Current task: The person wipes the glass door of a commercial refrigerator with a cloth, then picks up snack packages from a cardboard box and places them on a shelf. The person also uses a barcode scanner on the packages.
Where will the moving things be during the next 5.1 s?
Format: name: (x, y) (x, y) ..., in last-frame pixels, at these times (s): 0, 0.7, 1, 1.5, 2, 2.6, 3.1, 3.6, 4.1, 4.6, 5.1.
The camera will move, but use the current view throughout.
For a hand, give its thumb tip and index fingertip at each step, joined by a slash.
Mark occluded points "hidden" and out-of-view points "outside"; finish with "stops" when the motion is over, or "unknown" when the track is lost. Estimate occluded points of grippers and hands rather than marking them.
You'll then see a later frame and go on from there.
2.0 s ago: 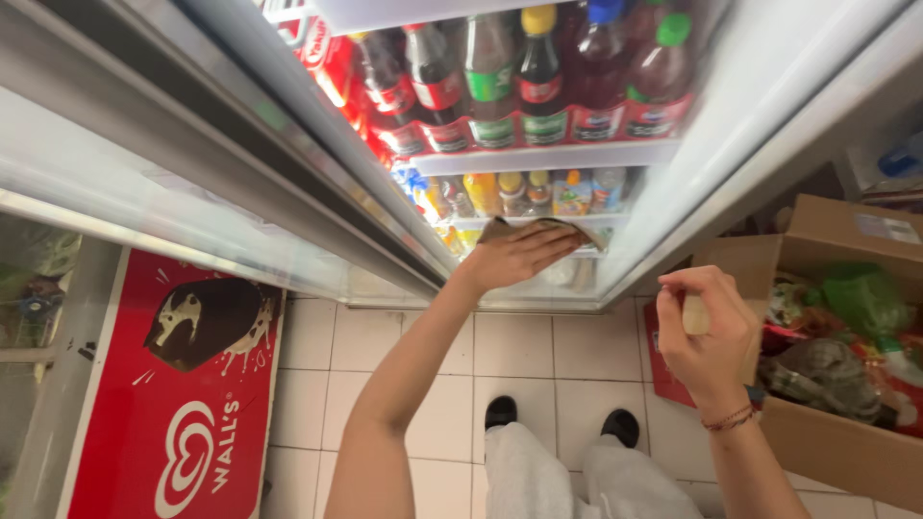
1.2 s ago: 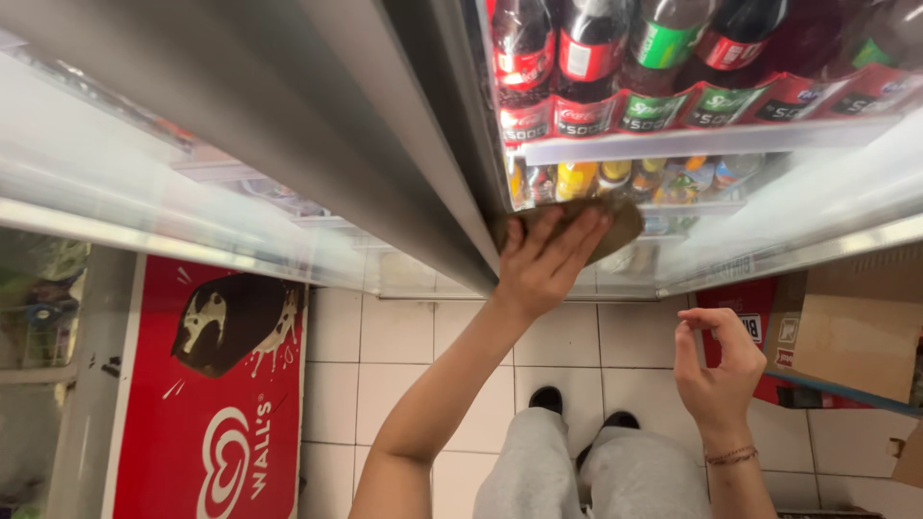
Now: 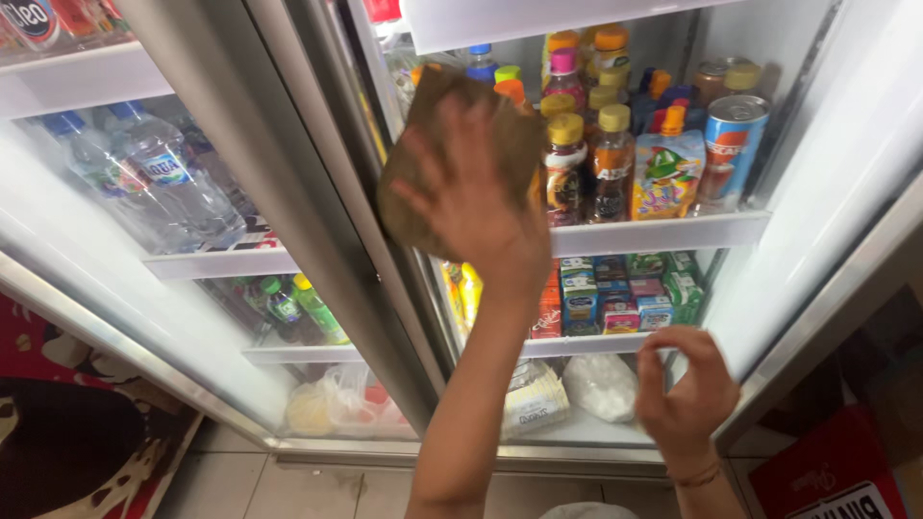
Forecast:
olive-brown cloth: (459, 161) (544, 115) (564, 287) (624, 61) (733, 167) (646, 328) (611, 191) (528, 231) (538, 328) (523, 353) (515, 262)
left hand: (511, 199)/(492, 120) (584, 159)/(628, 79) (579, 326)/(623, 304) (650, 112)/outside (771, 222)/(785, 194) (650, 354)/(674, 335) (618, 221)/(648, 193) (548, 262)/(570, 237) (558, 344)/(577, 330) (541, 368)/(557, 357) (532, 289)/(533, 271)
right hand: (650, 345)/(663, 337) (718, 296)/(736, 278) (689, 301)/(753, 259) (670, 315)/(746, 279) (767, 322)/(825, 274) (716, 336)/(737, 311) (679, 335)/(690, 308) (663, 361)/(664, 334) (603, 374)/(600, 362) (592, 379)/(591, 371) (612, 378)/(610, 370)

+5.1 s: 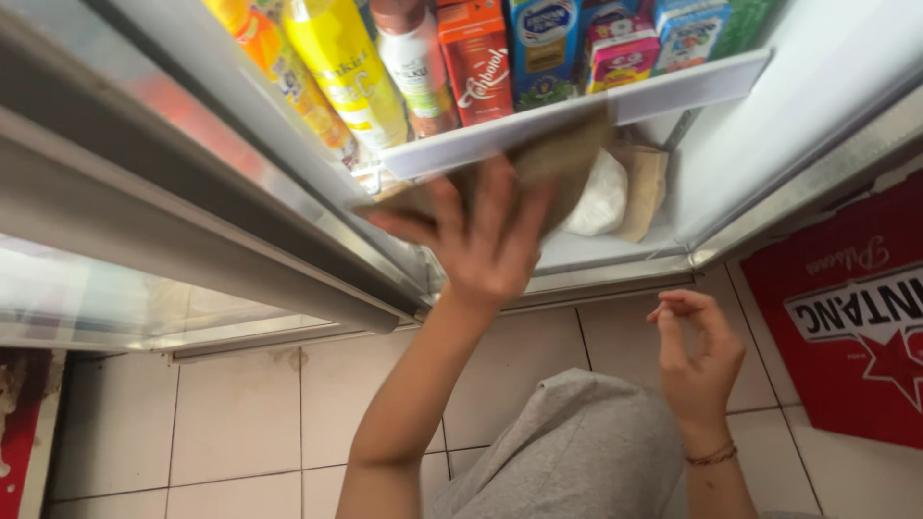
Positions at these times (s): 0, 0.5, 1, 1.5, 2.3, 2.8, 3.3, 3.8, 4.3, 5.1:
olive-brown cloth: (498, 173) (522, 282) (579, 237) (603, 130) (591, 230) (523, 261) (476, 274) (601, 230) (621, 343) outside
left hand: (536, 213)/(533, 183) (531, 307)/(550, 282) (594, 263)/(626, 233) (640, 181)/(685, 153) (579, 261)/(596, 242) (525, 279)/(555, 260) (490, 292)/(507, 270) (625, 261)/(645, 245) (608, 372)/(648, 346) outside
right hand: (666, 307)/(661, 297) (684, 289)/(684, 276) (697, 289)/(695, 277) (697, 289)/(693, 277) (673, 282)/(671, 268) (697, 309)/(694, 302) (670, 322)/(667, 317) (712, 342)/(711, 332) (697, 374)/(697, 362) outside

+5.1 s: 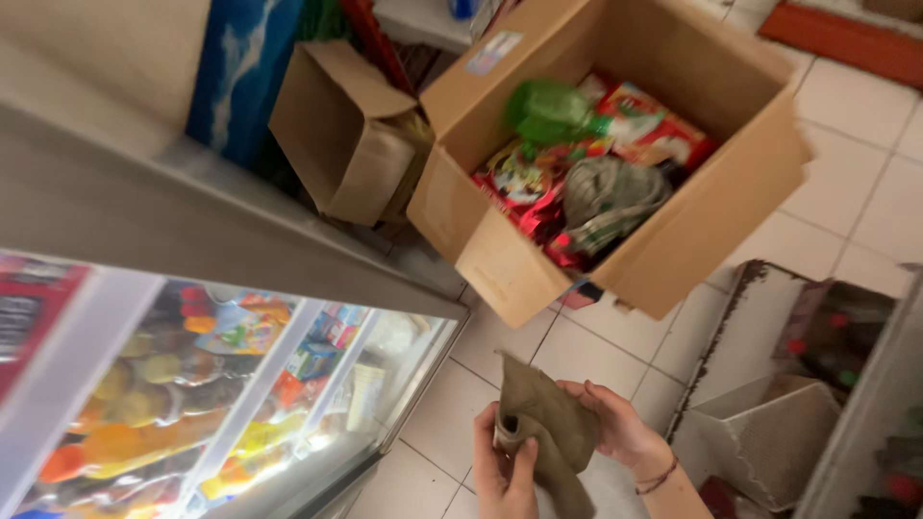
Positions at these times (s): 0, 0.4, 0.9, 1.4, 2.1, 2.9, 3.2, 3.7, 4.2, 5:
olive-brown cloth: (545, 425) (609, 334) (649, 234) (677, 235) (638, 103) (731, 125) (771, 134) stops
green checkered cloth: (613, 202) (613, 202) (613, 202) (561, 201) (578, 64) (689, 52) (649, 229) hidden hidden hidden
left hand: (531, 441)/(507, 405) (601, 333)/(569, 297) (593, 191)/(595, 188) (552, 202)/(544, 194) (599, 69)/(620, 19) (785, 97)/(772, 23) (761, 239)/(595, 216) unknown
right hand: (589, 382)/(551, 390) (645, 317)/(619, 298) (652, 211)/(659, 198) (675, 194)/(692, 195) (628, 130)/(655, 54) outside/(670, 10) (661, 163)/(615, 190) (754, 188)/(675, 107) unknown

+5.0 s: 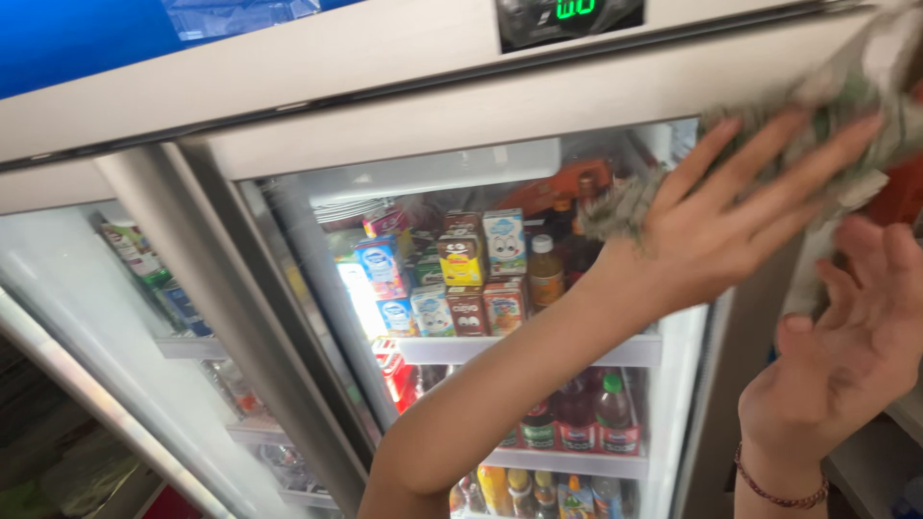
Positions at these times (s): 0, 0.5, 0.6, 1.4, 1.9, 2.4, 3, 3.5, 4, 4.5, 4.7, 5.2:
green checkered cloth: (772, 144) (389, 160) (600, 189) (503, 328) (635, 442) (663, 366) (792, 321) (601, 345) (603, 415) (583, 454) (554, 373) (580, 422)
left hand: (803, 184)/(832, 131) (452, 201)/(426, 142) (602, 237)/(609, 180) (519, 338)/(525, 321) (654, 468)/(694, 442) (691, 383)/(695, 374) (791, 372)/(816, 352) (615, 383)/(622, 373) (619, 436)/(622, 429) (598, 469)/(599, 464) (570, 399)/(587, 385) (599, 437)/(609, 427)
right hand: (794, 309)/(880, 244) (696, 311)/(740, 253) (681, 309)/(719, 247) (754, 390)/(767, 363) (786, 411)/(795, 397) (846, 458)/(856, 441) (820, 502)/(831, 480) (762, 486)/(766, 461) (718, 456)/(720, 431) (695, 457)/(694, 437) (694, 457)/(695, 438) (721, 471)/(722, 454)

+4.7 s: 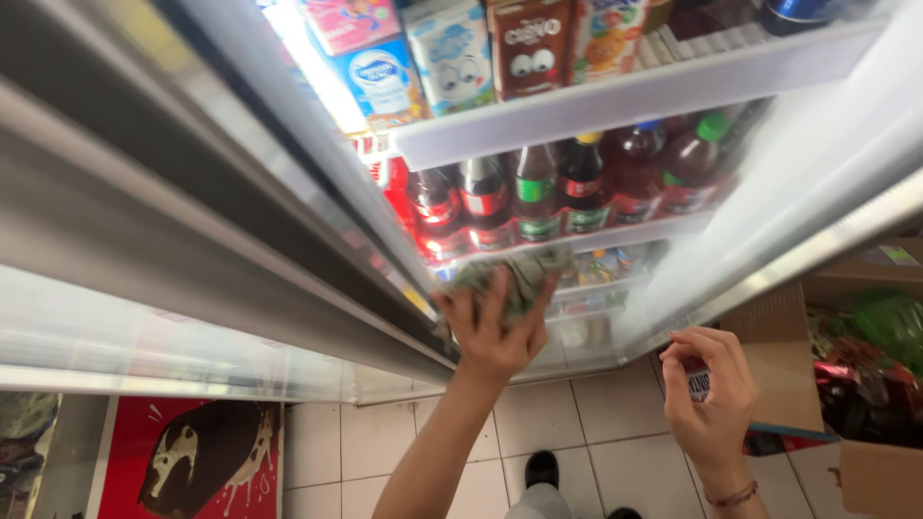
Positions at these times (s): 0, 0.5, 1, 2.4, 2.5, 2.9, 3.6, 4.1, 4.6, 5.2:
green checkered cloth: (500, 285) (525, 313) (606, 276) (422, 145) (400, 107) (455, 213) (573, 233) (568, 195) (596, 184) (551, 334)
left hand: (525, 314)/(543, 293) (547, 323)/(558, 310) (627, 290)/(633, 283) (463, 190)/(460, 143) (456, 159)/(435, 109) (495, 252)/(491, 225) (572, 260)/(596, 231) (578, 243)/(583, 234) (611, 231)/(614, 227) (562, 351)/(586, 341)
right hand: (674, 354)/(677, 336) (688, 348)/(690, 332) (702, 347)/(704, 333) (733, 308)/(750, 272) (723, 300)/(737, 267) (713, 315)/(724, 291) (678, 352)/(679, 332) (656, 359)/(655, 340) (651, 361)/(651, 343) (677, 367)/(677, 350)

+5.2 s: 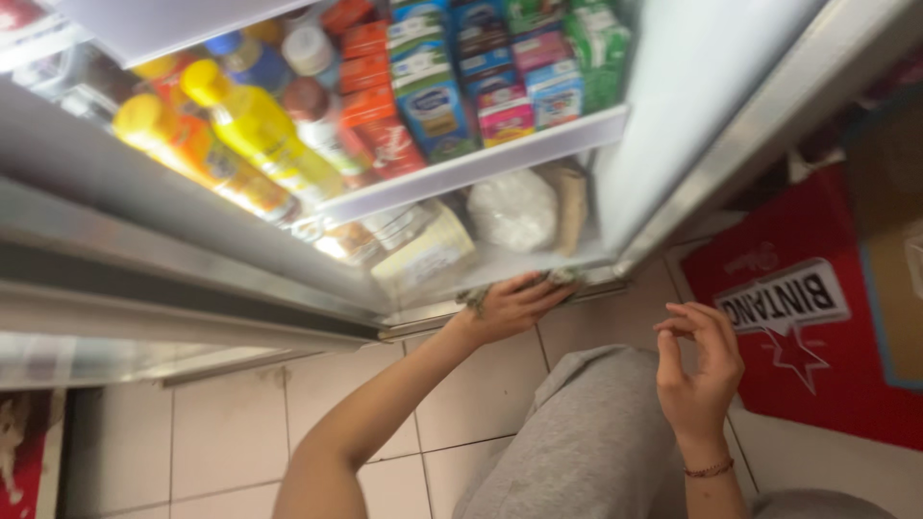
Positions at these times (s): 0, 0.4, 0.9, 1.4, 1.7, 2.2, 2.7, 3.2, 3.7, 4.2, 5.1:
green checkered cloth: (522, 287) (555, 288) (446, 205) (397, 204) (463, 290) (410, 260) (499, 299) (554, 331) (781, 381) outside outside
left hand: (536, 305)/(563, 292) (571, 302)/(604, 290) (485, 249)/(488, 242) (453, 244)/(434, 221) (483, 297)/(491, 285) (459, 281)/(451, 265) (523, 310)/(532, 294) (588, 337)/(596, 320) (782, 408)/(813, 393) outside outside
right hand: (668, 331)/(668, 311) (646, 328)/(646, 308) (627, 334)/(624, 315) (605, 328)/(602, 309) (600, 341)/(595, 321) (598, 343)/(593, 327) (611, 340)/(607, 323) (646, 375)/(640, 364) (801, 433)/(809, 415) outside outside

